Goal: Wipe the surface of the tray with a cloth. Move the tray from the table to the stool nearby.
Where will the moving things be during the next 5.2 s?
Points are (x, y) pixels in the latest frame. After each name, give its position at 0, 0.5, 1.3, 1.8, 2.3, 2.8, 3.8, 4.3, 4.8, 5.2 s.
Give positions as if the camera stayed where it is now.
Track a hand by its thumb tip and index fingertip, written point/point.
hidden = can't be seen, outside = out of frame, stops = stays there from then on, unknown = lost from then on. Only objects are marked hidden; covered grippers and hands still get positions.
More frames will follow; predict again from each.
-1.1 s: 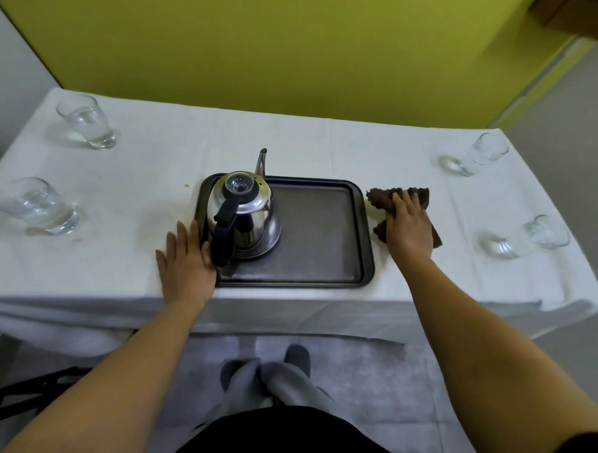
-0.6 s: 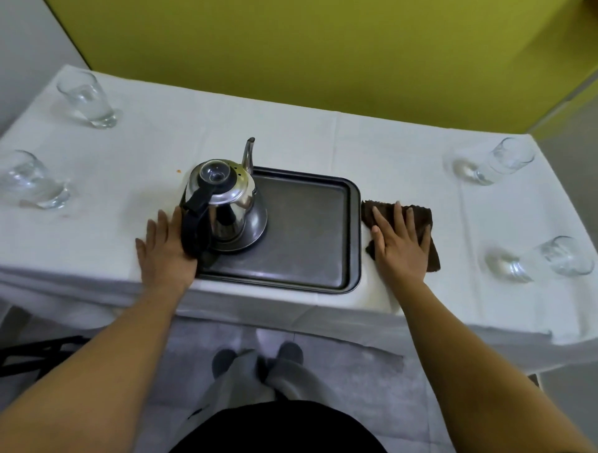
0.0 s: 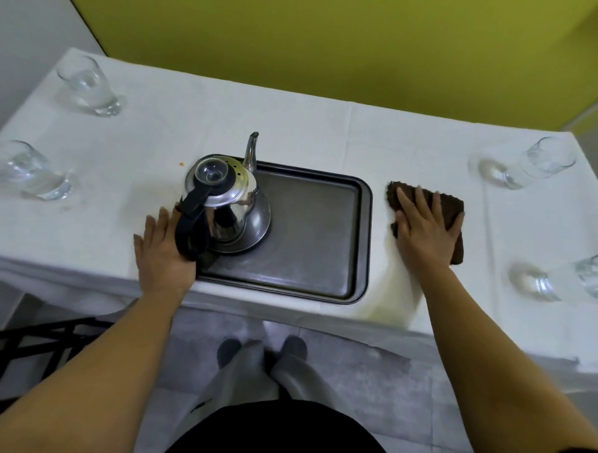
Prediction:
brown cloth: (427, 220) (435, 206) (421, 179) (413, 216) (428, 228) (421, 241) (442, 284) (324, 234) (318, 232) (317, 231)
left hand: (185, 242)/(172, 212) (179, 242)/(175, 222) (180, 245)/(175, 220) (181, 240)/(172, 211) (183, 243)/(172, 209) (181, 238)/(172, 209) (182, 236)/(174, 205) (185, 235)/(173, 205) (185, 235)/(171, 206) (177, 203)/(174, 203)
right hand: (403, 214)/(402, 190) (401, 202)/(420, 180) (397, 177)/(409, 158) (393, 216)/(403, 196) (413, 226)/(420, 206) (406, 241)/(412, 222) (427, 281)/(436, 265) (310, 228)/(315, 214) (288, 222)/(306, 200) (361, 224)/(377, 235)

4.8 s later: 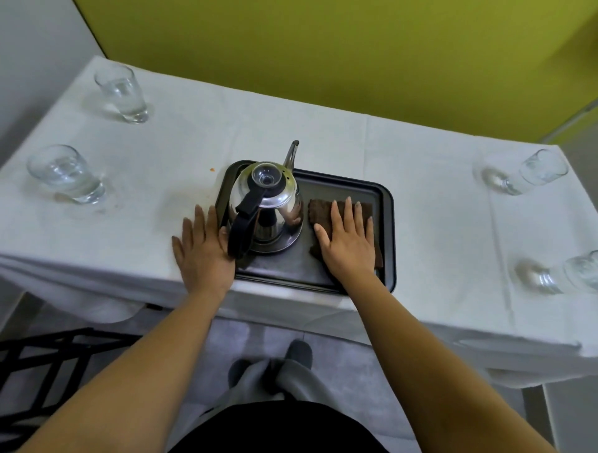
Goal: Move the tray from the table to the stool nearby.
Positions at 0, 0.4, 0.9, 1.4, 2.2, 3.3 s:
brown cloth: (344, 234) (343, 233) (337, 224) (234, 261) outside outside
dark metal tray: (306, 230) (305, 231) (297, 226) (189, 283) outside outside
steel kettle with black handle: (266, 205) (266, 205) (251, 208) (110, 303) outside outside
left hand: (221, 237)/(208, 209) (216, 206)/(210, 206) (202, 217)/(196, 226) (45, 333)/(49, 354) outside outside
right hand: (320, 224)/(334, 204) (387, 226)/(400, 236) (377, 209)/(389, 218) (270, 225)/(289, 228) outside outside

